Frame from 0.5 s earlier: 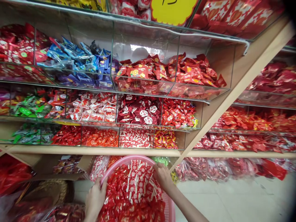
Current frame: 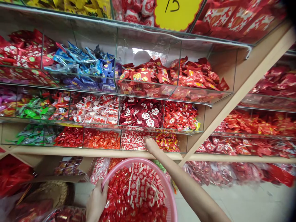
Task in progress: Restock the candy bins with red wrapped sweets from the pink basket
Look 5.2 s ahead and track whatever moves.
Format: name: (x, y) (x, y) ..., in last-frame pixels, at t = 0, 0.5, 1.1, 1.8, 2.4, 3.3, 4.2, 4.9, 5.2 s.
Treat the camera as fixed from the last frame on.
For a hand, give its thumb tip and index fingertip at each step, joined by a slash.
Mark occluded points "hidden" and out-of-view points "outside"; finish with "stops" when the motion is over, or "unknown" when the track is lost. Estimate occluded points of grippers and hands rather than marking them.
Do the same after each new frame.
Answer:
pink plastic basket of sweets: (138, 195) (137, 191) (137, 192) (137, 197) (135, 202) (136, 202) (136, 189) stops
handful of red-and-white wrapped sweets: hidden hidden hidden (148, 139) (143, 186) (140, 179) hidden hidden hidden
right hand: (148, 143)/(145, 141) (147, 146)/(144, 143) (146, 145)/(144, 144) (147, 150)/(146, 141) (146, 197)/(143, 189) (143, 194)/(139, 176) (129, 147)/(136, 143) (136, 147)/(137, 145) (136, 147)/(137, 145)

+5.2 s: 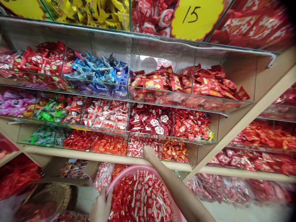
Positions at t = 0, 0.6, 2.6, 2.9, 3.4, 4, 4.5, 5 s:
pink plastic basket of sweets: (142, 199) (142, 199) (142, 199) (142, 200) (144, 206) (142, 211) (142, 212) (142, 213)
handful of red-and-white wrapped sweets: hidden hidden (143, 146) (143, 146) (147, 153) (141, 188) (144, 191) hidden
right hand: (142, 153)/(144, 152) (141, 150)/(144, 151) (140, 149)/(143, 146) (139, 149)/(143, 147) (142, 156)/(147, 158) (142, 195)/(141, 187) (146, 198)/(148, 194) (140, 211)/(137, 204)

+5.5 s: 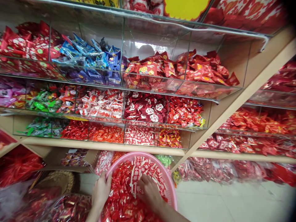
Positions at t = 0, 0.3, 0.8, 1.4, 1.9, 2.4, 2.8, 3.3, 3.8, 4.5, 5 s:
pink plastic basket of sweets: (139, 191) (139, 191) (139, 191) (140, 185) (139, 183) (139, 183) (139, 183) (140, 183) (140, 184) (140, 186) (140, 189)
handful of red-and-white wrapped sweets: hidden hidden hidden hidden hidden hidden hidden hidden hidden (144, 135) (144, 166)
right hand: (140, 194)/(139, 187) (135, 205)/(135, 195) (137, 194)/(137, 194) (138, 136)/(140, 137) (137, 141)/(137, 138) (138, 137)/(139, 136) (135, 139)/(137, 139) (145, 136)/(145, 133) (144, 141)/(142, 135) (145, 139)/(143, 135) (152, 174)/(147, 170)

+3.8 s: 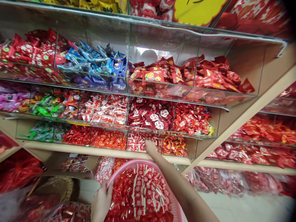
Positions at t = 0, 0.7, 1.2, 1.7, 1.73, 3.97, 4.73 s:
pink plastic basket of sweets: (143, 196) (143, 199) (143, 202) (143, 203) (143, 203) (141, 189) (141, 188)
handful of red-and-white wrapped sweets: hidden (148, 141) (148, 176) (147, 180) (147, 180) hidden hidden
left hand: (111, 182)/(110, 183) (112, 181)/(110, 184) (112, 184)/(110, 182) (112, 182)/(110, 182) (112, 182)/(110, 182) (111, 183)/(110, 183) (100, 159)/(103, 160)
right hand: (147, 147)/(146, 141) (149, 146)/(146, 141) (157, 186)/(151, 182) (153, 189)/(149, 182) (152, 189)/(149, 182) (135, 149)/(136, 146) (133, 150)/(134, 144)

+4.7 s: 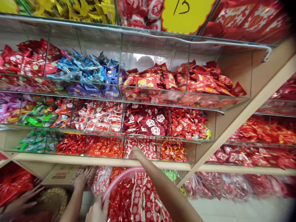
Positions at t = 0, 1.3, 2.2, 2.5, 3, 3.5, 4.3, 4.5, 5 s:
pink plastic basket of sweets: (140, 200) hidden hidden (141, 198) (141, 201) (141, 213) (141, 215) stops
handful of red-and-white wrapped sweets: hidden hidden hidden hidden (142, 148) (160, 190) (163, 196) (161, 197) (160, 196)
right hand: (131, 158)/(132, 151) (141, 158)/(139, 153) unknown

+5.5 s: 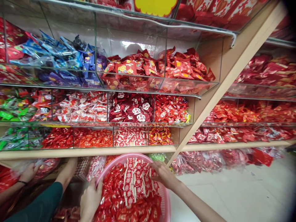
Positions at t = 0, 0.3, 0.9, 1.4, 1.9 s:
pink plastic basket of sweets: (132, 192) (132, 192) (132, 192) (132, 191) (132, 184)
right hand: (152, 178)/(151, 168) (145, 181)/(145, 170) (147, 182)/(149, 176) (146, 177)/(145, 167) (137, 143)/(136, 138)

